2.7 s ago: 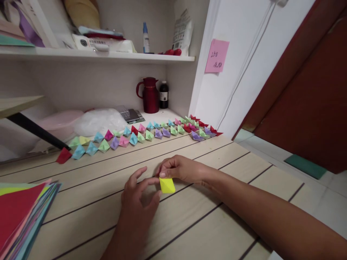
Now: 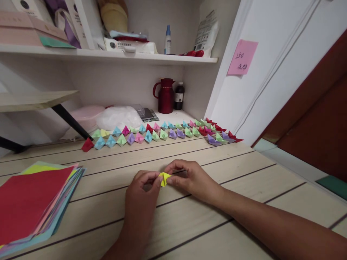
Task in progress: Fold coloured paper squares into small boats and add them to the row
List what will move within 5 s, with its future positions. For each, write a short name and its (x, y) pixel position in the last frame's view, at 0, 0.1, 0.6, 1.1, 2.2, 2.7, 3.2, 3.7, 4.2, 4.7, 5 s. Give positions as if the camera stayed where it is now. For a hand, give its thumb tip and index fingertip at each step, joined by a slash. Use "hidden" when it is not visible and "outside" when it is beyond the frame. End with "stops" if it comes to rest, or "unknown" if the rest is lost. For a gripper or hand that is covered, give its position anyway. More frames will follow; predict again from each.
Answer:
yellow origami paper boat: (164, 178) (165, 180) (168, 183) (168, 182) (168, 185) (166, 182) (165, 183) (167, 184) stops
left hand: (164, 177)/(163, 178) (164, 177)/(163, 178) (165, 181)/(166, 183) (165, 180)/(166, 182) (165, 182)/(164, 183) (162, 177)/(161, 180) (164, 179)/(162, 181) (166, 180)/(165, 181) (169, 182)/(168, 182) (165, 185)/(165, 184) (165, 185)/(166, 184)
right hand: (168, 181)/(165, 176) (166, 182)/(164, 176) (168, 177)/(168, 181) (168, 178)/(168, 182) (170, 176)/(170, 181) (173, 169)/(173, 172) (169, 180)/(170, 181) (170, 176)/(170, 180) (172, 176)/(173, 181) (173, 175)/(173, 179) (172, 178)/(173, 180)

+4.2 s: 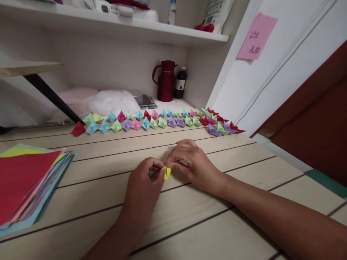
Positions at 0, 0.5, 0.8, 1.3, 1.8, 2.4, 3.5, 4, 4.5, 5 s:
left hand: (166, 170)/(165, 170) (162, 173)/(162, 172) (161, 172)/(162, 171) (161, 173)/(162, 171) (156, 173)/(158, 168) (159, 173)/(164, 168) (164, 178)/(168, 173) (163, 178)/(170, 172) (163, 179)/(171, 174) (168, 183)/(169, 172)
right hand: (170, 164)/(171, 169) (171, 162)/(171, 166) (170, 165)/(170, 168) (171, 174)/(165, 169) (167, 172)/(163, 169) (170, 168)/(167, 170) (171, 172)/(172, 171) (182, 176)/(172, 167) (185, 174)/(177, 170) (177, 176)/(173, 176)

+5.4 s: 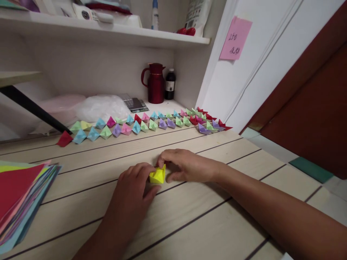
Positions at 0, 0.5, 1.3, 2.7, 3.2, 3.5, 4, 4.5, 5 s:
yellow origami paper boat: (158, 176) (157, 175) (156, 180) (157, 175) (156, 174) (156, 174) (155, 167) (152, 165) (152, 164)
left hand: (154, 185)/(157, 173) (150, 185)/(152, 169) (142, 183)/(152, 170) (146, 185)/(156, 179) (148, 186)/(155, 180) (149, 181)/(152, 185) (149, 173)/(147, 181) (149, 171)/(145, 177) (148, 168)/(144, 174)
right hand: (170, 181)/(161, 171) (170, 176)/(158, 162) (168, 190)/(157, 169) (167, 182)/(161, 176) (164, 176)/(161, 178) (162, 178)/(163, 175) (159, 173)/(164, 166) (157, 167)/(163, 160) (156, 165)/(163, 154)

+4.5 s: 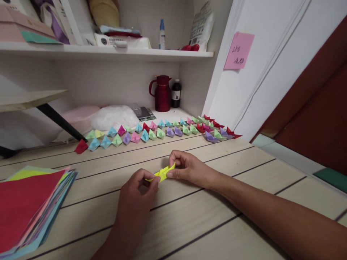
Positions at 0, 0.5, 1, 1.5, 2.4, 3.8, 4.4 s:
yellow origami paper boat: (163, 173) (162, 172) (162, 173) (166, 176) (171, 173) (166, 169) (159, 176)
left hand: (159, 179)/(155, 185) (159, 176)/(155, 182) (160, 176)/(150, 163) (162, 179)/(164, 185) (167, 176)/(171, 183) (163, 173)/(164, 184) (155, 181)/(157, 176)
right hand: (167, 176)/(173, 169) (167, 174)/(172, 162) (169, 171)/(165, 157) (168, 172)/(164, 159) (164, 182)/(170, 192) (159, 189)/(165, 195) (171, 186)/(167, 172)

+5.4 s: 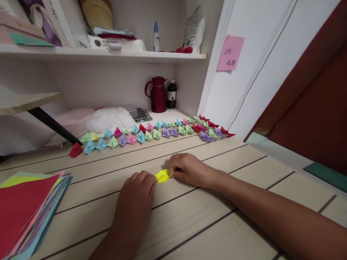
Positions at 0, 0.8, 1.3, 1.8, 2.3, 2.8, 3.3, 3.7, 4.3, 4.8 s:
left hand: (153, 184)/(157, 186) (151, 182)/(157, 178) (154, 183)/(160, 182) (155, 183)/(160, 182) (159, 188)/(163, 192) (159, 186)/(163, 189) (157, 184)/(162, 187) (157, 186)/(163, 177) (156, 190)/(161, 181) (166, 187)/(170, 186)
right hand: (173, 175)/(170, 176) (171, 179)/(163, 171) (168, 182)/(163, 178) (166, 184)/(164, 175) (170, 179)/(168, 180) (169, 175)/(167, 176) (169, 174)/(167, 173) (173, 165)/(168, 159) (175, 162)/(170, 157) (169, 164)/(168, 166)

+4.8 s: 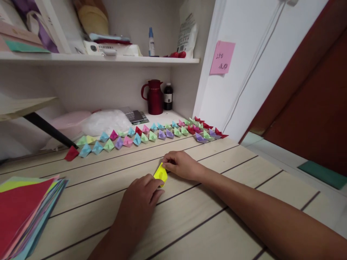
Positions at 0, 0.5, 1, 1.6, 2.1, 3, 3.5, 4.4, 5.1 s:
yellow origami paper boat: (160, 174) (161, 178) (155, 173) (155, 175) (155, 176) (182, 133) (193, 132) (192, 138) (193, 139)
left hand: (159, 189)/(164, 187) (161, 189)/(164, 190) (157, 181)/(159, 180) (143, 181)/(147, 166) (144, 184)/(150, 175) (146, 177)/(146, 172) (150, 180)/(151, 179) (149, 181)/(153, 183) (149, 182)/(153, 183)
right hand: (164, 166)/(163, 167) (159, 168)/(162, 170) (159, 164)/(159, 167) (170, 183)/(160, 167) (169, 177)/(163, 172) (188, 139)/(188, 140) (197, 137)/(198, 136) (198, 142)/(197, 142) (206, 123)/(203, 131)

